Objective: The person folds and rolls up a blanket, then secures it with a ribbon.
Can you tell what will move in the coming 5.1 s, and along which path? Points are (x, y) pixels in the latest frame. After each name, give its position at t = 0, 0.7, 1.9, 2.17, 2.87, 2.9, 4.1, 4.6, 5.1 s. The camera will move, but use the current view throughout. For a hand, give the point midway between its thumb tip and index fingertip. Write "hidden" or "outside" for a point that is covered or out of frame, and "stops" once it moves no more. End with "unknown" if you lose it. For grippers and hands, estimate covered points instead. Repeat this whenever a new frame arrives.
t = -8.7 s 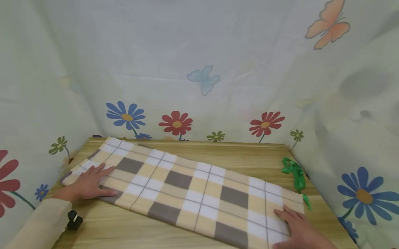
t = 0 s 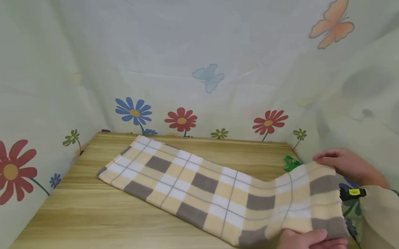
beige, white and brown plaid blanket: (224, 199) (199, 188) (190, 183) (187, 178) (187, 178) (185, 177) (163, 177) stops
left hand: (323, 228) (245, 199) (219, 183) (211, 176) (167, 162) (165, 162) (116, 163) (110, 172) (105, 176)
right hand: (306, 158) (276, 142) (255, 142) (241, 135) (206, 122) (204, 121) (159, 127) (153, 131) (151, 138)

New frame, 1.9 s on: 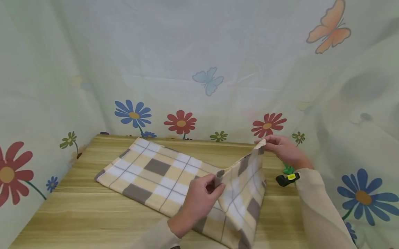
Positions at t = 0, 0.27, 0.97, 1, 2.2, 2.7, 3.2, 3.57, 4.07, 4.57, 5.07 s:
beige, white and brown plaid blanket: (190, 185) (186, 181) (187, 180) (185, 180) (163, 179) stops
left hand: (219, 185) (211, 179) (167, 165) (165, 164) (115, 166) (109, 175) (104, 179) (104, 178) (100, 175) unknown
right hand: (254, 144) (241, 138) (206, 124) (204, 124) (158, 129) (152, 133) (151, 141) (157, 149) (159, 146) (162, 148) (179, 169)

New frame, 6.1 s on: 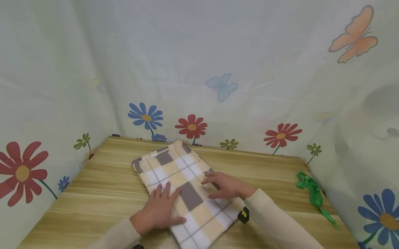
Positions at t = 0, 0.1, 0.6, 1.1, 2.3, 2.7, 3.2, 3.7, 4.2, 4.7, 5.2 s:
beige, white and brown plaid blanket: (186, 191) (186, 191) (194, 196) (198, 199) (205, 199) (206, 200) (205, 198) (207, 192) stops
left hand: (180, 202) (181, 203) (182, 206) (186, 199) (179, 233) (177, 243) (169, 239) (170, 221) (172, 200) (176, 204) (179, 219)
right hand: (202, 190) (199, 188) (204, 199) (210, 205) (226, 232) (228, 248) (233, 247) (240, 230) (239, 214) (237, 212) (231, 225)

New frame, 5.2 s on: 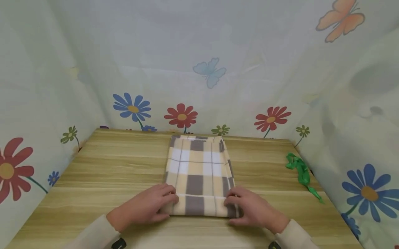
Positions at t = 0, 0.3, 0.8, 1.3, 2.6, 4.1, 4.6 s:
left hand: (171, 207) (169, 205) (167, 196) (168, 184) (171, 198) (167, 181) (173, 197)
right hand: (222, 210) (224, 208) (228, 200) (227, 190) (221, 199) (223, 181) (218, 196)

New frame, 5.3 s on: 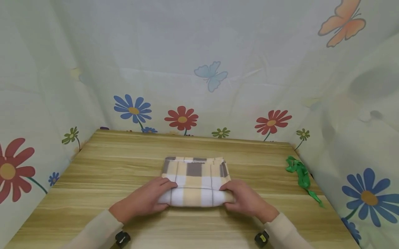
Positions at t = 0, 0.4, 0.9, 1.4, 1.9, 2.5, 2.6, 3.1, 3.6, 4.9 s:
beige, white and brown plaid blanket: (196, 183) (196, 189) (196, 187) (196, 187) (197, 191) (195, 186) stops
left hand: (171, 194) (168, 186) (165, 177) (170, 186) (169, 187) (165, 172) (166, 172) (178, 180) (180, 185) (186, 173)
right hand: (218, 196) (219, 188) (221, 181) (217, 189) (218, 191) (218, 178) (218, 178) (208, 183) (204, 180) (198, 172)

